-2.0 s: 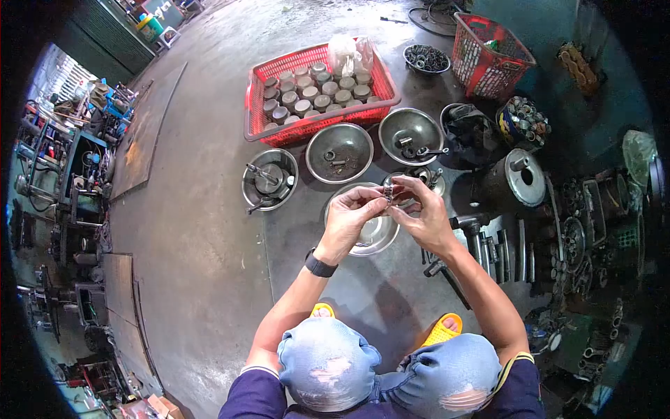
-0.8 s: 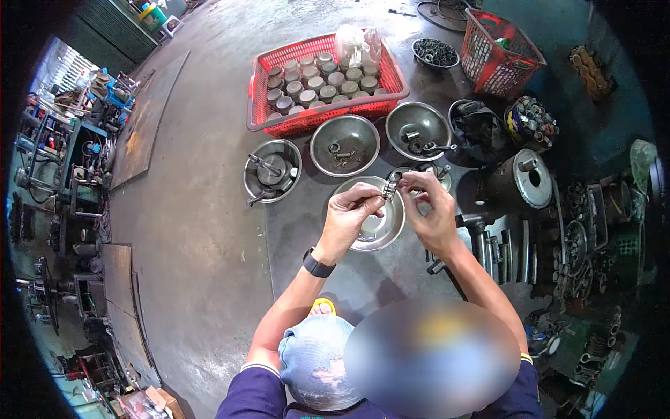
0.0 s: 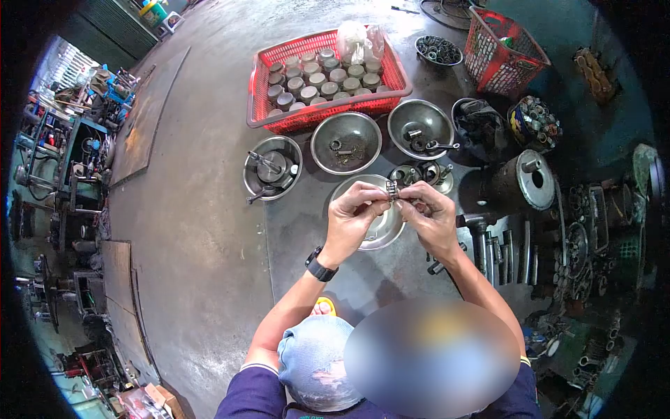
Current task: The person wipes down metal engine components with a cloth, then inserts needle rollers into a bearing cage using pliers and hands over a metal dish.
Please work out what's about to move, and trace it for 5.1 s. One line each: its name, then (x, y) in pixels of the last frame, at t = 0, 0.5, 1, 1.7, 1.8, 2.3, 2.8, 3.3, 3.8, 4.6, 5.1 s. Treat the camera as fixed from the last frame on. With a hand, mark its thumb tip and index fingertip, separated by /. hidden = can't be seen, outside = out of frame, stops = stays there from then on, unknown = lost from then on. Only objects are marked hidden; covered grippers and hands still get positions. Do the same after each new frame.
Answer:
small metal needle bearing cage: (393, 191) (364, 189) (323, 191) (514, 270) (544, 301) (557, 351) (495, 278) (541, 267) (570, 192) (541, 146) (517, 145)
olive-brown cloth rag: hidden hidden hidden hidden hidden hidden hidden hidden hidden (541, 258) (554, 316)
left hand: (386, 206)/(387, 197) (357, 200)/(357, 195) (326, 200)/(326, 182) (508, 278)/(517, 263) (536, 310)/(545, 296) (555, 359)/(559, 345) (498, 289)/(494, 269) (542, 283)/(542, 263) (571, 170)/(576, 181) (584, 197)/(572, 160) (534, 154)/(527, 168)
right hand: (399, 206)/(397, 196) (382, 197)/(377, 189) (366, 206)/(365, 198) (482, 307)/(487, 296) (518, 366)/(523, 355) outside (558, 386)/(559, 388) (561, 366)/(562, 361) (563, 392)/(560, 376) (565, 269)/(562, 263) (612, 305)/(607, 278)

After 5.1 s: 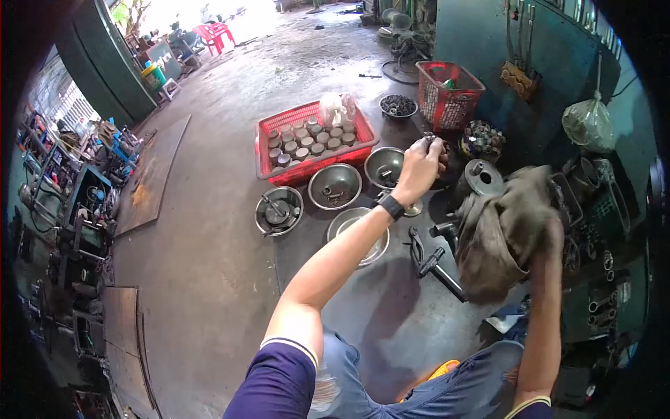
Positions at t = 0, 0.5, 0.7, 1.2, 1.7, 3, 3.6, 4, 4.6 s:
small metal needle bearing cage: (430, 140) (463, 156) (472, 153) (488, 192) (485, 185) (485, 175) (484, 173) (477, 186) (488, 184)
olive-brown cloth rag: (502, 230) (467, 222) (464, 226) (467, 239) (467, 239) (467, 230) (462, 225) (438, 231) (455, 230)
left hand: (440, 140)/(443, 151) (465, 171)/(465, 163) (470, 170)/(469, 159) (487, 195)/(489, 195) (480, 190)/(486, 181) (479, 175)/(487, 180) (475, 170)/(482, 173) (475, 197)/(470, 197) (482, 191)/(481, 189)
right hand: (545, 200)/(529, 188) (531, 191)/(502, 182) (506, 188)/(489, 179) (498, 186)/(488, 183) (487, 189)/(481, 186) (487, 186)/(482, 180) (492, 184)/(486, 175) (478, 200)/(480, 187) (485, 194)/(481, 185)

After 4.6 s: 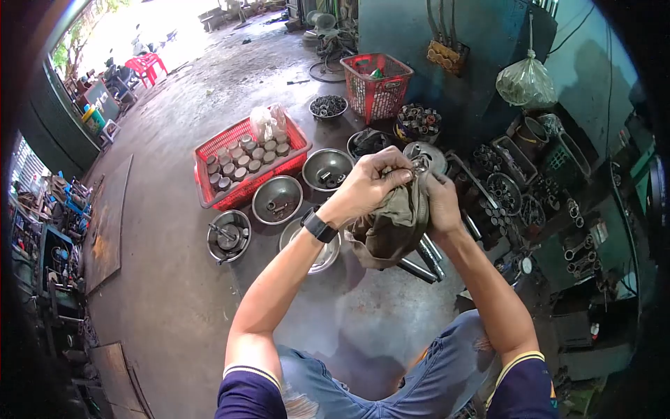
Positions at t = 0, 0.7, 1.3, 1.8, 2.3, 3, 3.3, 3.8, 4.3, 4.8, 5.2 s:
small metal needle bearing cage: (418, 167) (420, 166) (423, 167) (370, 120) (388, 145) (412, 156) (406, 163) (409, 160) (406, 158) (386, 140) (370, 125)
olive-brown cloth rag: (393, 220) (389, 218) (387, 222) (401, 197) (414, 193) (413, 192) (405, 202) (403, 201) (396, 205) (395, 204) (388, 203)
left hand: (412, 176)/(411, 173) (415, 174)/(415, 172) (418, 174)/(418, 173) (367, 128)/(372, 127) (384, 134)/(397, 149) (402, 160)/(407, 148) (405, 175)/(412, 150) (408, 166)/(409, 160) (408, 170)/(409, 156) (405, 167)/(407, 163) (367, 127)/(373, 124)
right hand: (418, 177)/(412, 169) (423, 172)/(419, 167) (427, 167)/(419, 165) (450, 158)/(436, 155) (468, 143)/(443, 136) (422, 167)/(426, 148) (425, 166)/(425, 151) (420, 172)/(425, 149) (415, 174)/(418, 156) (410, 173)/(418, 151) (409, 172)/(408, 150)

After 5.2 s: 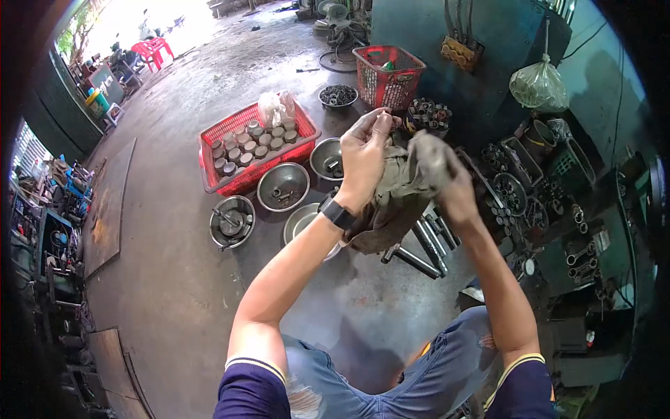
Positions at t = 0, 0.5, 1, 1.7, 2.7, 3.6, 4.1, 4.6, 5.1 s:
small metal needle bearing cage: (389, 114) (355, 168) hidden hidden (498, 253) (401, 248) (349, 273) (303, 278) (289, 254)
olive-brown cloth rag: (403, 194) (409, 209) (413, 174) (375, 193) (565, 332) hidden hidden hidden hidden
left hand: (387, 116)/(393, 113) (344, 160)/(346, 162) (409, 164)/(422, 160) (386, 181)/(391, 180) (503, 264)/(493, 262) (411, 260)/(394, 255) (367, 282)/(354, 280) (307, 285)/(312, 280) (292, 257)/(290, 249)
right hand: (426, 164)/(426, 142) (421, 170)/(425, 153) (437, 158)/(434, 157) (382, 199)/(387, 162) (569, 340)/(574, 315) (589, 317)/(591, 319) (547, 307)/(542, 304) (374, 277)/(373, 271) (360, 271)/(360, 267)

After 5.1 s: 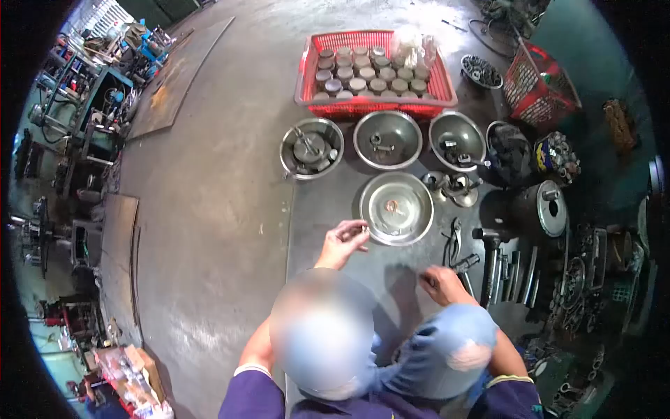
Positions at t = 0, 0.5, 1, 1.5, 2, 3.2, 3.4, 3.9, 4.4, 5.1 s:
small metal needle bearing cage: (363, 229) (372, 236) (372, 239) (377, 228) (377, 228) (368, 222) (368, 222) (375, 225) (361, 221) (373, 224)
left hand: (366, 235)/(367, 223) (373, 239)/(372, 239) (371, 242)/(373, 240) (374, 231)/(377, 227) (376, 234)/(378, 229) (365, 227)/(368, 222) (366, 228)/(368, 222) (374, 233)/(377, 225) (360, 228)/(362, 221) (372, 233)/(375, 225)
right hand: (422, 283)/(424, 278) (407, 251)/(407, 245) (402, 240)/(401, 236) (397, 237)/(398, 237) (400, 237)/(399, 234) (385, 232)/(386, 232) (389, 230)/(390, 225) (378, 226)/(379, 222) (382, 227)/(382, 229) (375, 226)/(378, 223)

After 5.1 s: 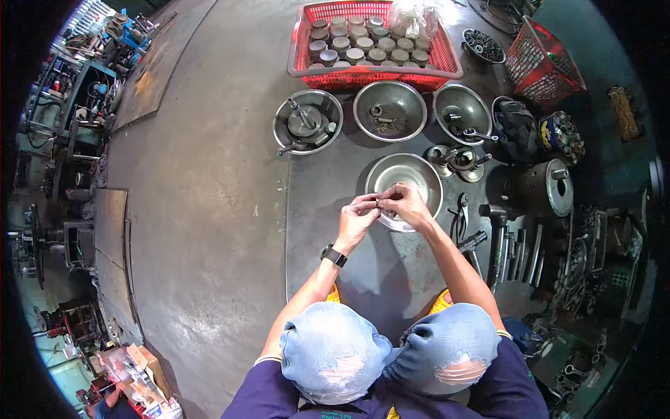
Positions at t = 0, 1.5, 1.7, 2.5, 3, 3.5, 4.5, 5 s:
small metal needle bearing cage: (378, 201) (381, 202) (378, 200) (380, 200) (384, 204) (393, 198) (386, 194) (384, 190)
metal pliers: (461, 217) (461, 217) (461, 217) (461, 217) (461, 217) (462, 212) (404, 202) (402, 199)
left hand: (378, 211)/(380, 202) (382, 213)/(384, 205) (379, 209)/(381, 202) (382, 210)/(383, 202) (386, 214)/(387, 206) (393, 206)/(395, 199) (383, 195)/(389, 190) (381, 189)/(387, 190)
right hand: (381, 203)/(383, 200) (382, 205)/(386, 203) (393, 199)/(397, 199) (394, 201)/(394, 197) (387, 205)/(389, 202) (458, 209)/(474, 203) (409, 211)/(419, 210) (407, 208)/(412, 207)

